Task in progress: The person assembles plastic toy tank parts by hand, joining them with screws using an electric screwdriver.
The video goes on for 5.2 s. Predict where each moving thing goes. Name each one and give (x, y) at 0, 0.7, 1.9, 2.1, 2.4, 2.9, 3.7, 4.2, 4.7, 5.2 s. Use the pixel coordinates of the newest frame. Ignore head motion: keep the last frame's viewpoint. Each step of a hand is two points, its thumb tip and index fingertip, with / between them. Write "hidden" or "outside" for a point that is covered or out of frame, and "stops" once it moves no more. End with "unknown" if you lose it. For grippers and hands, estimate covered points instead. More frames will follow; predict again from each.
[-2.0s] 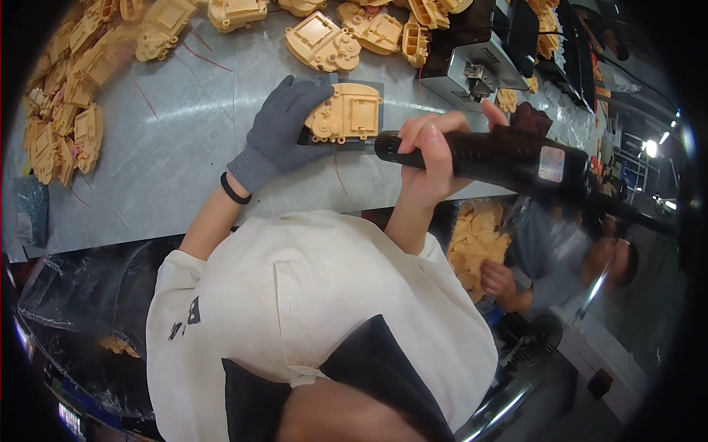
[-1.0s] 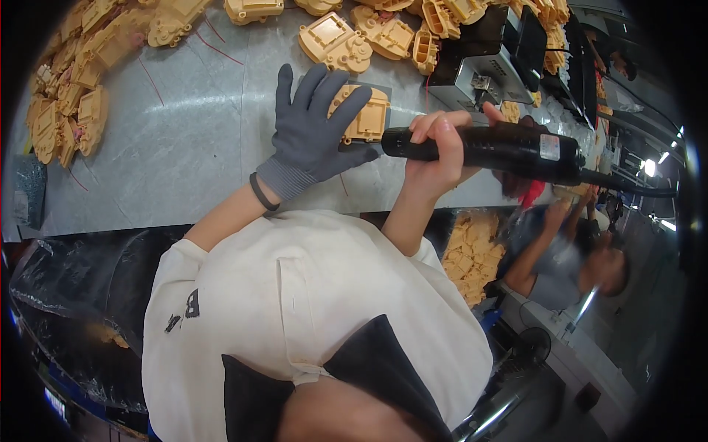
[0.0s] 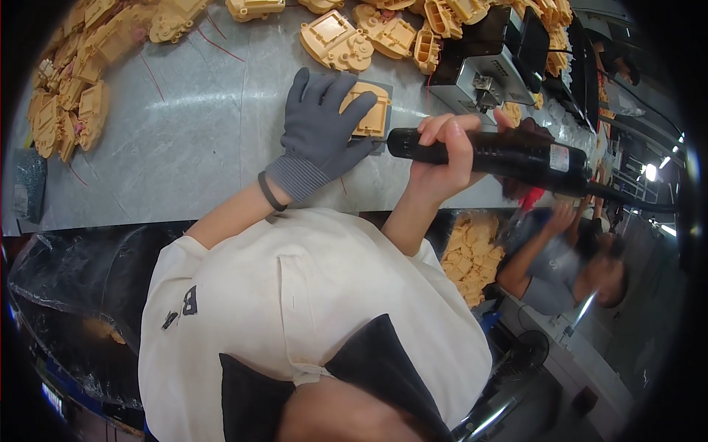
black electric screwdriver: (489, 154) (488, 142) (475, 159) (559, 163) (557, 117) (473, 170) (451, 143) (563, 134) (557, 147) (515, 124)
left hand: (369, 141)/(370, 98) (369, 139)/(370, 97) (349, 141)/(340, 82) (345, 146)/(344, 88) (342, 146)/(351, 92) (348, 143)/(351, 88) (349, 141)/(354, 88) (351, 141)/(354, 93) (344, 139)/(347, 87) (340, 135)/(345, 86)
right hand: (455, 124)/(497, 107) (446, 112)/(489, 96) (417, 124)/(475, 106) (546, 129)/(577, 137) (533, 92)/(562, 98) (403, 136)/(471, 108) (360, 115)/(414, 90) (551, 103)/(576, 117) (537, 107)/(572, 121) (495, 96)/(525, 98)

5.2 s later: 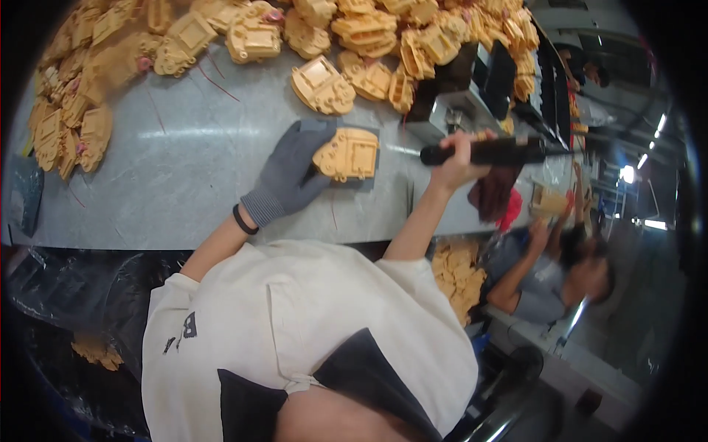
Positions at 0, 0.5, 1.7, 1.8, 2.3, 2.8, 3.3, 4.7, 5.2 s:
black electric screwdriver: (485, 152) (522, 151) (494, 164) (489, 158) (443, 114) (440, 108) (436, 111) (507, 205) (496, 196)
tan plastic tank housing: (346, 154) (345, 155) (342, 154) (342, 153) (342, 156) (343, 155) (346, 157) (77, 289) hidden
tan plastic tank housing: (95, 137) (95, 137) (95, 137) (95, 137) (95, 137) (95, 137) (95, 137) (95, 137) (107, 124)
left hand: (325, 173)/(329, 128) (334, 180)/(330, 132) (333, 178)/(325, 126) (332, 177)/(323, 125) (334, 179)/(330, 127) (336, 178)/(333, 126) (338, 180)/(333, 129) (76, 295)/(52, 284) (113, 126)/(88, 120)
right hand: (465, 128)/(493, 127) (507, 125)/(530, 131) (455, 135)/(502, 120) (442, 134)/(496, 111) (376, 99)/(428, 72) (374, 95)/(422, 73) (372, 101)/(419, 73) (514, 190)/(539, 176) (497, 180)/(519, 164)

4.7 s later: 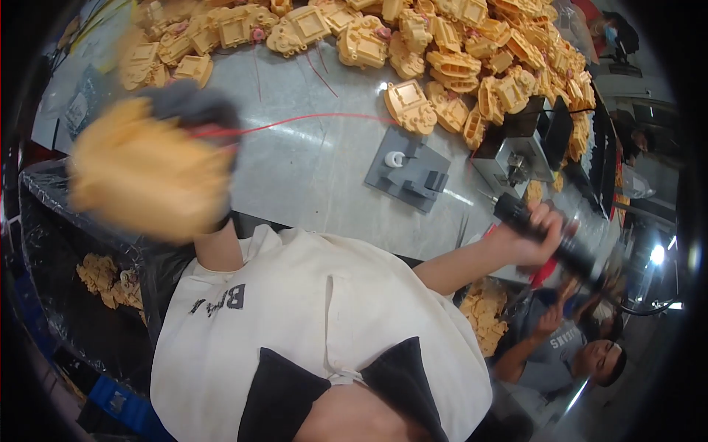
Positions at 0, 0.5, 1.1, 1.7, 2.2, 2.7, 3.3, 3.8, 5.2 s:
black electric screwdriver: (550, 238) (541, 230) (534, 245) (529, 244) (566, 241) (547, 203) (527, 249) (523, 250) (533, 254)
tan plastic tank housing: (193, 72) (200, 76) (413, 175) (419, 174) (424, 172) (407, 173) (409, 172) stops
left hand: (145, 180)/(129, 149) (208, 79)/(184, 64) (419, 159)/(415, 137) (411, 167)/(411, 131) (421, 195)/(448, 154) (392, 196)/(403, 148) (393, 194)/(403, 148) (456, 230)/(472, 223) (432, 227)/(436, 214)
right hand: (558, 223)/(578, 215) (544, 215)/(564, 205) (536, 225)/(551, 225) (533, 224)/(547, 223) (562, 212)/(586, 227) (529, 176)/(559, 180) (517, 225)/(541, 232) (511, 227)/(534, 235) (537, 251)/(573, 220)

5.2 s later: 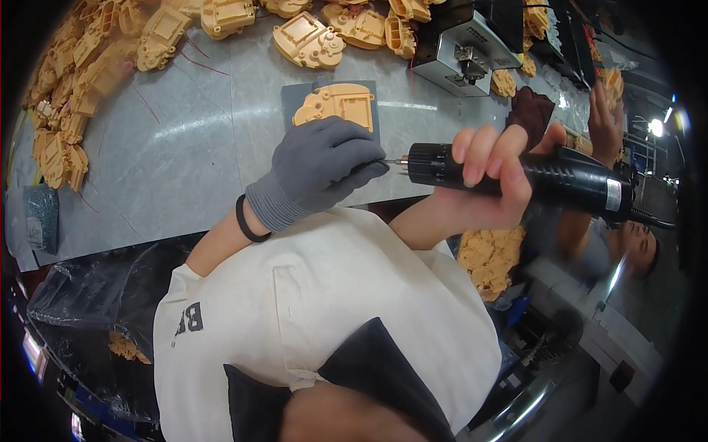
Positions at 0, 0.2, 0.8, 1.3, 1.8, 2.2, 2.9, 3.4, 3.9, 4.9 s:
black electric screwdriver: (520, 177) (517, 181) (451, 67) (423, 46) (422, 44) (553, 88) (447, 142) (436, 127) (428, 149) (480, 153)
left hand: (381, 172)/(378, 156) (376, 167)/(369, 154) (335, 144)/(317, 87) (336, 145)/(319, 88) (337, 148)/(327, 92) (333, 150)/(331, 97) (334, 143)/(328, 90) (343, 144)/(333, 91) (334, 139)/(328, 90) (346, 140)/(336, 86)
right hand: (523, 175)/(565, 117) (500, 170)/(556, 113) (369, 49)/(435, 9) (339, 44)/(396, 5) (338, 47)/(391, 11) (526, 56)/(563, 66) (356, 116)/(429, 73) (346, 112)/(414, 71) (344, 119)/(413, 74) (411, 116)/(485, 91)

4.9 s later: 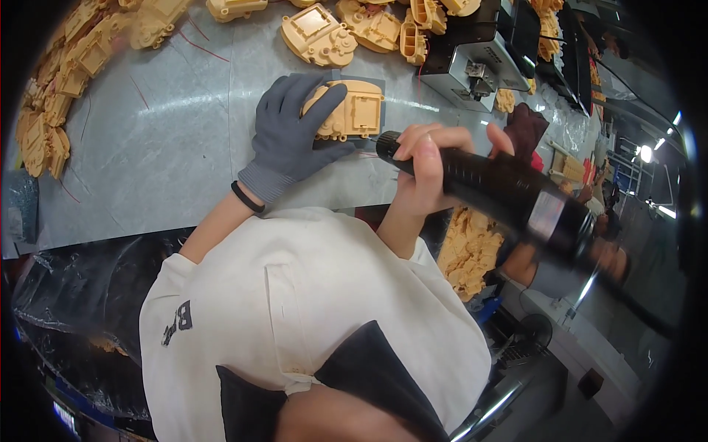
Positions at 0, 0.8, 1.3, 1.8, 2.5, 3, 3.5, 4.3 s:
black electric screwdriver: (487, 187) (476, 152) (531, 188) (518, 181) (511, 190) (539, 183) (544, 117) (482, 162)
tan plastic tank housing: (345, 109) (348, 110) (336, 77) hidden hidden hidden hidden hidden
tan plastic tank housing: (158, 20) (158, 20) (158, 20) (158, 20) (329, 123) (334, 115) (338, 118) (349, 116)
left hand: (344, 143)/(343, 89) (342, 143)/(338, 89) (305, 95)/(298, 52) (245, 16)/outside (372, 105)/(371, 81) (337, 143)/(353, 84) (332, 149)/(322, 90) (336, 148)/(338, 94)
right hand: (426, 141)/(500, 125) (393, 116)/(442, 104) (532, 173)/(559, 152) (519, 160)/(539, 149) (505, 171)/(531, 157) (534, 147)/(562, 160) (519, 91)/(550, 95) (412, 126)/(475, 109)

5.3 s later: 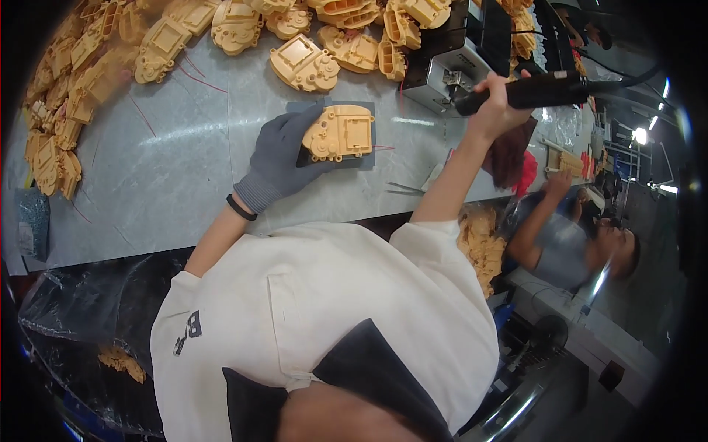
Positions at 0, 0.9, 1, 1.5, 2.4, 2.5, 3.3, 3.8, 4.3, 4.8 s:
black electric screwdriver: (524, 94) (421, 145) (419, 152) (416, 162) (510, 131) (514, 141) (428, 76) (426, 90) (519, 158) (503, 151)
tan plastic tank housing: (338, 133) (336, 129) (337, 129) (337, 131) (341, 132) (345, 133) (337, 137) (332, 131) (71, 287) hidden
left hand: (328, 165)/(319, 107) (331, 161)/(327, 111) (332, 161)/(328, 111) (334, 159)/(327, 107) (334, 164)/(332, 111) (335, 166)/(333, 112) (335, 165)/(326, 109) (344, 160)/(322, 102) (62, 281)/(36, 279) (63, 152)/(39, 168)
right hand: (491, 79)/(522, 77) (338, 131)/(387, 102) (333, 134)/(382, 106) (331, 145)/(380, 111) (480, 100)/(526, 92) (473, 109)/(527, 99) (354, 72)/(403, 42) (359, 75)/(413, 47) (524, 135)/(536, 127) (499, 127)/(513, 119)

